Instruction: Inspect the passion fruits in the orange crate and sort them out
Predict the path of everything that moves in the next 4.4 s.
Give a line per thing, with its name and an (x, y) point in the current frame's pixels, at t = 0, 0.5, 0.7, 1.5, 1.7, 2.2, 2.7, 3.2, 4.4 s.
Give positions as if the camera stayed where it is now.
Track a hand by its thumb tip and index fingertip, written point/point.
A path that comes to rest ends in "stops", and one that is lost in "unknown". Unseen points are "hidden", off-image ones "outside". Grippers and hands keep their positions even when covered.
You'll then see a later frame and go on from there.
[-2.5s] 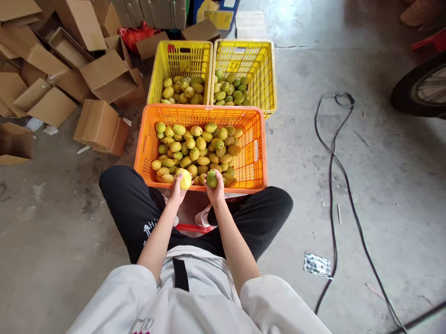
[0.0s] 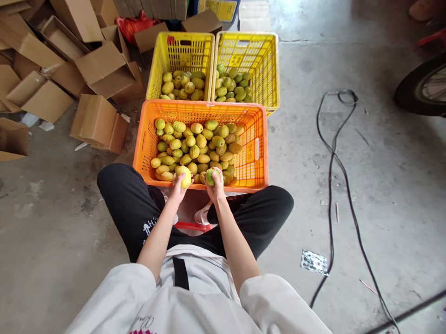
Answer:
small green passion fruit: (210, 177) (211, 178) (213, 177) (247, 85) hidden hidden hidden hidden hidden
yellow passion fruit: (184, 176) (184, 176) (183, 176) (184, 174) (184, 174) (181, 146) (181, 64) hidden hidden
left hand: (185, 173)/(184, 170) (179, 169)/(186, 169) (176, 170)/(187, 170) (176, 169)/(184, 169) (176, 168)/(184, 167) (177, 140)/(181, 134) (136, 57)/(152, 60) (183, 154)/(178, 147) (188, 178)/(182, 165)
right hand: (211, 171)/(215, 169) (215, 171)/(211, 168) (219, 169)/(211, 167) (268, 100)/(250, 94) unknown

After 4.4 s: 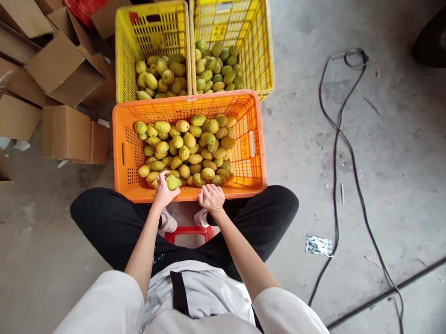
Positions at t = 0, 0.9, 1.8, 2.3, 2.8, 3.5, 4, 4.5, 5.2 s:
wrinkled yellow-green passion fruit: (173, 182) (173, 179) (163, 160) (148, 172) (161, 145) (163, 150) (157, 150) (161, 152) (163, 155)
large round green passion fruit: (223, 173) (207, 170) (208, 169) (209, 162) (205, 139) (209, 150) (203, 147) (208, 145) (203, 148)
left hand: (178, 188)/(169, 175) (180, 182)/(174, 173) (172, 168)/(158, 154) (155, 157)/(152, 158) (156, 125)/(163, 132) (159, 129)/(164, 135) (157, 129)/(157, 136) (155, 127)/(167, 137) (161, 136)/(159, 138)
right hand: (200, 188)/(201, 193) (204, 174)/(208, 165) (201, 156)/(207, 156) (205, 146)/(207, 146) (203, 123)/(203, 127) (212, 131)/(204, 138) (203, 128)/(204, 133) (213, 125)/(204, 135) (204, 132)/(203, 137)

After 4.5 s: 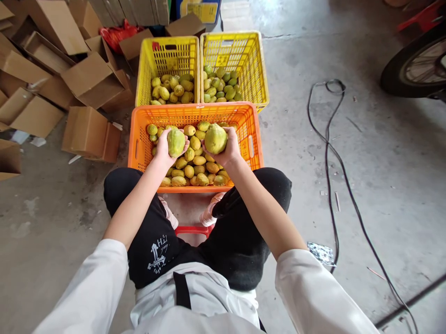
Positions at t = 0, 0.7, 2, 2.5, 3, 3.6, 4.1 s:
wrinkled yellow-green passion fruit: (176, 142) (177, 145) (181, 148) stops
large round green passion fruit: (215, 139) (211, 141) (207, 147) stops
left hand: (174, 119)/(181, 130) (177, 128)/(175, 130) (179, 134)/(185, 134) (180, 130)/(186, 132) (184, 129)/(189, 135) (187, 134)/(189, 138) (186, 132)/(191, 138)
right hand: (220, 122)/(212, 130) (213, 128)/(212, 132) (208, 130)/(207, 135) (205, 130)/(205, 136) (206, 131)/(207, 136) stops

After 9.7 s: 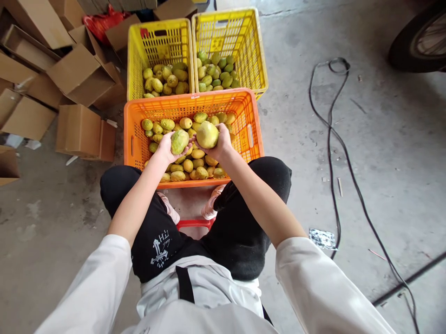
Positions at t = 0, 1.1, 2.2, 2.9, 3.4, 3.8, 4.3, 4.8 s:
wrinkled yellow-green passion fruit: (179, 141) (178, 139) (177, 140) (179, 142) (177, 141) (181, 158) (167, 168) (162, 186)
large round green passion fruit: (207, 135) (205, 135) hidden (206, 137) (205, 139) (206, 147) (220, 157) (228, 156)
left hand: (176, 132)/(188, 130) (176, 122)/(181, 127) (174, 127)/(183, 129) (181, 128)/(179, 132) (174, 124)/(185, 134) (183, 144)/(183, 146) (167, 155)/(174, 160) (166, 173)/(163, 176)

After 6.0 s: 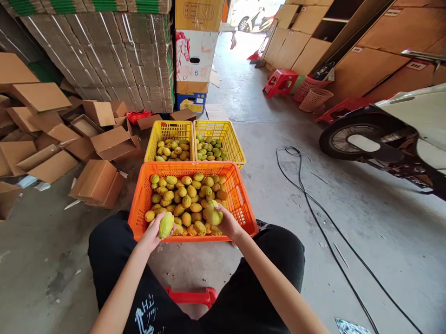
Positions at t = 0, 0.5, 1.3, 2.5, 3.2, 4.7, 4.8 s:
large round green passion fruit: (215, 213) (211, 215) (209, 217) (206, 222) (210, 218) (203, 222) (203, 223)
right hand: (213, 204)/(213, 203) (209, 205)/(208, 207) (209, 205)/(207, 206) (202, 208)/(202, 211) (210, 207)/(207, 209) (199, 212)/(200, 213) (199, 214)/(200, 214)

